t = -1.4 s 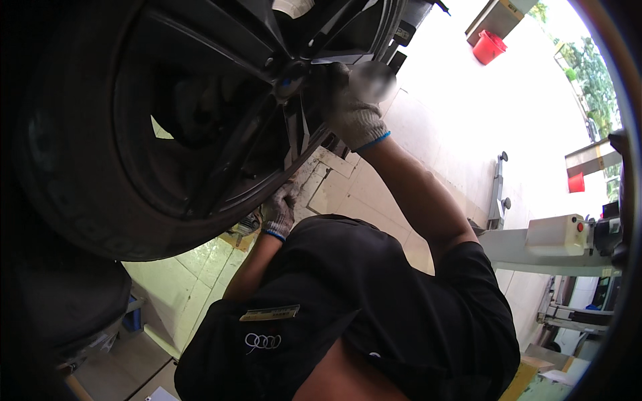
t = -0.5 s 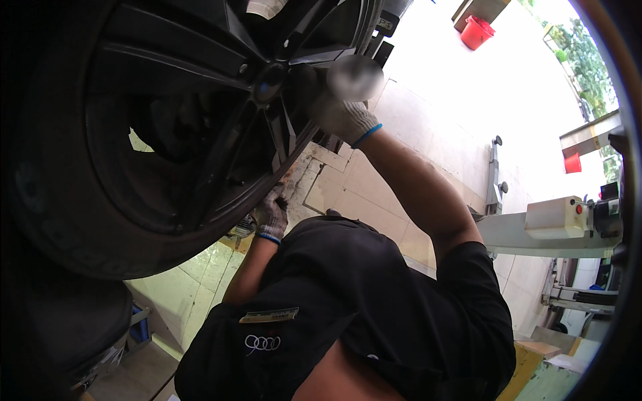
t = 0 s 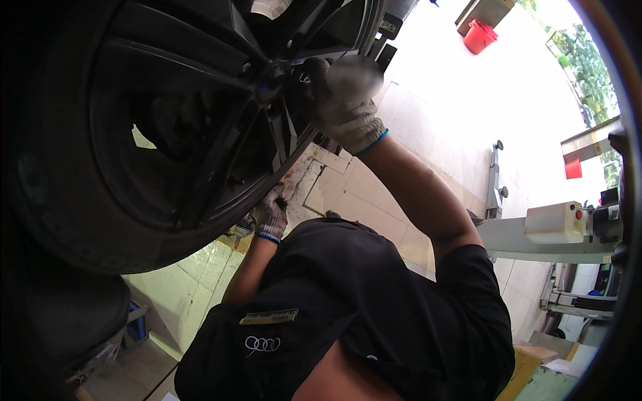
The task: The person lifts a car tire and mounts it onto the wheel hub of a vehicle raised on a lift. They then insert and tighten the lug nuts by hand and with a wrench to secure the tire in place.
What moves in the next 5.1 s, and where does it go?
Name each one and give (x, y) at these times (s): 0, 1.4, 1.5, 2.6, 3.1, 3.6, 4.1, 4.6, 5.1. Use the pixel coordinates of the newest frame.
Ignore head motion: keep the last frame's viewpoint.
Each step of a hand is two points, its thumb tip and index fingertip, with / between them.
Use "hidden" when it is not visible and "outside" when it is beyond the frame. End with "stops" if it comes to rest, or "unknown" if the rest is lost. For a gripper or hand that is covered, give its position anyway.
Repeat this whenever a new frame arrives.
right hand: (305, 91)/(312, 71) (301, 91)/(307, 73) (303, 91)/(309, 73) (294, 89)/(311, 76) (291, 91)/(310, 77) (292, 91)/(308, 78) (291, 90)/(306, 80) (294, 92)/(307, 84) (298, 87)/(303, 73)

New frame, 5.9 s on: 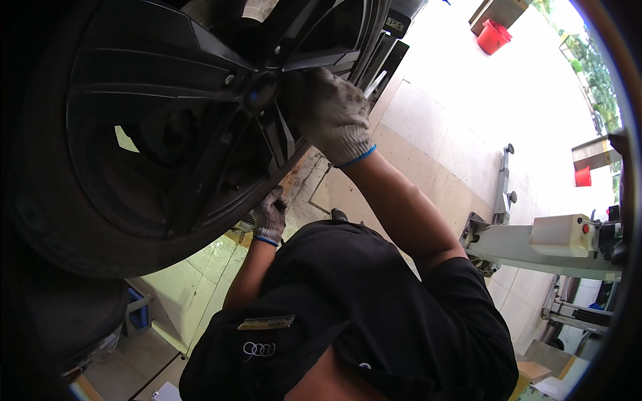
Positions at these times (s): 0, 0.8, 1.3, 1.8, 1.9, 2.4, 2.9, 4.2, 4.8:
silver lug socket: hidden hidden (289, 80) (289, 80) (293, 87) (337, 169) (307, 183) (253, 109) (253, 113)
dark metal lug bolt: hidden hidden hidden hidden hidden (293, 176) (298, 192) hidden hidden
left hand: (278, 188)/(275, 189) (277, 190)/(276, 185) (277, 191)/(275, 185) (270, 192)/(269, 188) (271, 196)/(270, 189) (290, 175)/(291, 161) (299, 193)/(294, 173) (255, 264)/(248, 249) (262, 267)/(251, 252)
right hand: (287, 93)/(301, 79) (284, 94)/(300, 80) (281, 83)/(294, 75) (284, 91)/(298, 79) (300, 101)/(312, 91) (346, 174)/(344, 168) (320, 186)/(310, 175) (256, 122)/(261, 102) (250, 121)/(263, 106)

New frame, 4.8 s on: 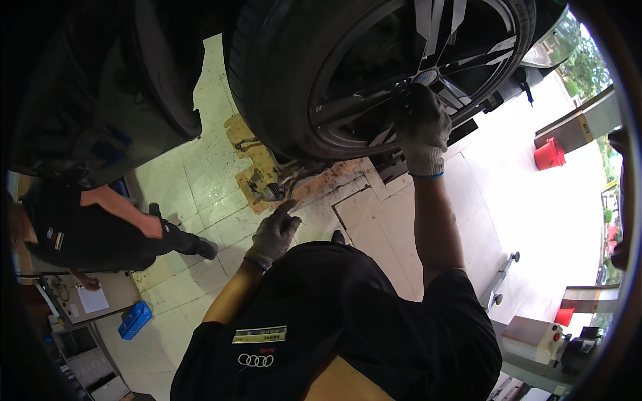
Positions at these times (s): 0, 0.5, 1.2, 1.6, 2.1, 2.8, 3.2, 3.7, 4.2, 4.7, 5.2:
silver lug socket: (400, 90) hidden hidden (402, 91) hidden hidden hidden hidden (406, 90) (413, 87) (421, 84)
left hand: (297, 220)/(294, 202) (305, 224)/(303, 207) (303, 226)/(301, 211) (301, 224)/(299, 210) (291, 219)/(289, 204) (288, 218)/(286, 204) (289, 219)/(287, 206) (293, 222)/(290, 210) (293, 222)/(290, 210) (294, 229)/(290, 220) (284, 233)/(281, 223)
right hand: (397, 93)/(408, 91) (400, 103)/(406, 89) (393, 88)/(401, 96) (396, 87)/(412, 80) (398, 93)/(401, 90) (397, 96)/(404, 90) (392, 98)/(401, 91) (390, 95)/(401, 88) (385, 100)/(401, 93) (402, 90)/(418, 78) (410, 89)/(422, 81)

